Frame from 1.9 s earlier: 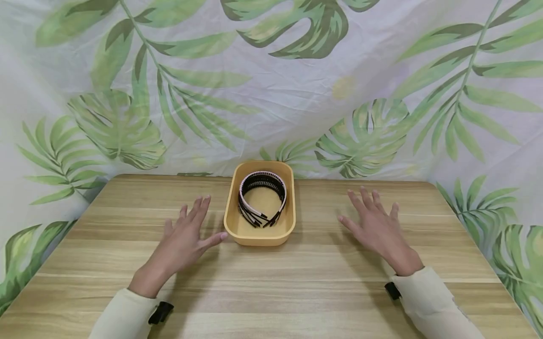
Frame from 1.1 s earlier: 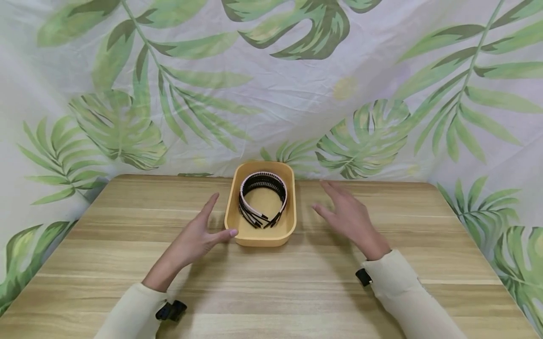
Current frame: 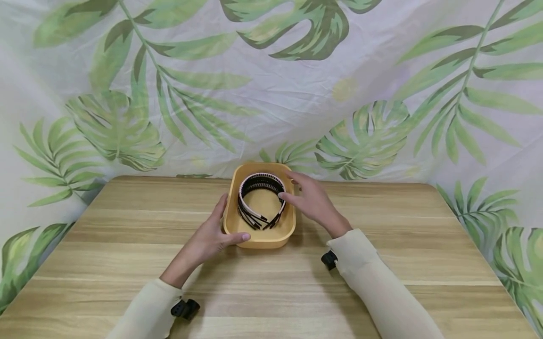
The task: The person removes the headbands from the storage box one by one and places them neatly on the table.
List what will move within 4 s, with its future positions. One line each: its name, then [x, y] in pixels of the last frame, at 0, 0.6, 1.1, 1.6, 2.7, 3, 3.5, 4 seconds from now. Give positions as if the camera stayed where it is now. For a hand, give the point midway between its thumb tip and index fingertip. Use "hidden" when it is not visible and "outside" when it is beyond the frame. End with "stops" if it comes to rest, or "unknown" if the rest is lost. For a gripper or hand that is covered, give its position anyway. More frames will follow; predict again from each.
right hand: [272, 182] [263, 178] [261, 176] [260, 175] stops

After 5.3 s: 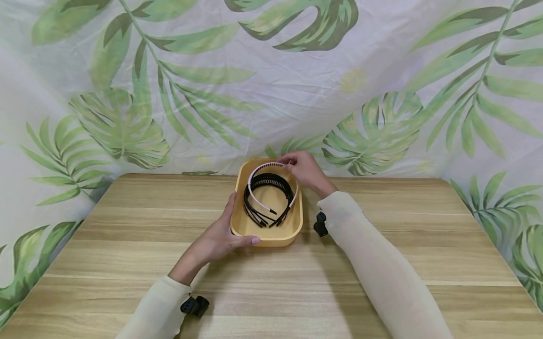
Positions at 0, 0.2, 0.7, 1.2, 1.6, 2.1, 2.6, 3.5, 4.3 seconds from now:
pink toothed headband: [273, 186] [275, 185] [287, 183] [303, 181] [315, 181] [327, 181] [329, 187] [326, 193] [325, 195]
right hand: [271, 164] [273, 164] [285, 162] [301, 162] [312, 162] [323, 163] [326, 169] [322, 175] [323, 177]

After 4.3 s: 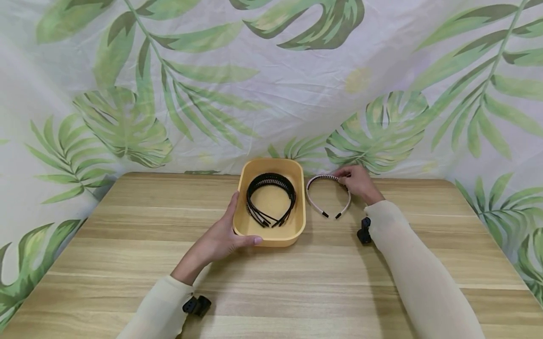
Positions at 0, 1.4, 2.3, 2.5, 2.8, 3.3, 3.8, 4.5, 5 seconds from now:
right hand: [326, 177] [325, 178] [326, 177] [326, 176] [323, 174] [315, 171] [305, 170] [291, 170] [280, 171]

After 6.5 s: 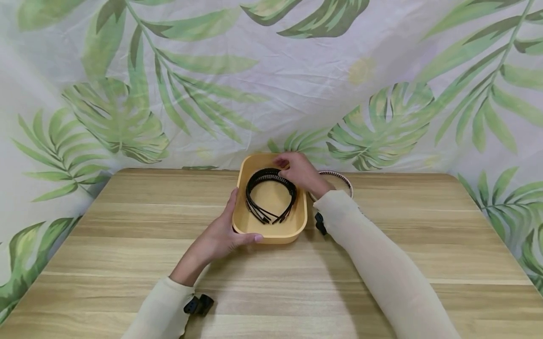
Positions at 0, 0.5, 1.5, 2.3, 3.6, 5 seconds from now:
thin black headband: hidden hidden hidden [271, 191] [273, 186] [304, 176]
right hand: [266, 168] [267, 169] [267, 169] [267, 167] [271, 162] [301, 154]

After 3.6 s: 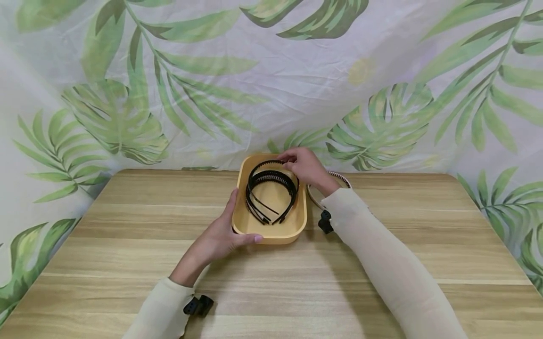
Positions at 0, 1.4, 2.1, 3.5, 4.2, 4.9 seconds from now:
thin black headband: [273, 186] [304, 176] [329, 183] [363, 190] [375, 189] [376, 192]
right hand: [271, 163] [301, 154] [325, 159] [357, 169] [371, 170] [373, 174]

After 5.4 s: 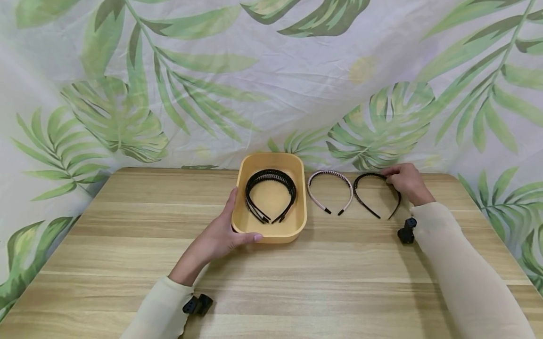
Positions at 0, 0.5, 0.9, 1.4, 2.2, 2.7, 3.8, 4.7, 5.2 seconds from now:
right hand: [372, 175] [372, 176] [372, 175] [372, 175] [372, 175] [374, 173] [363, 170] [343, 168] [327, 167]

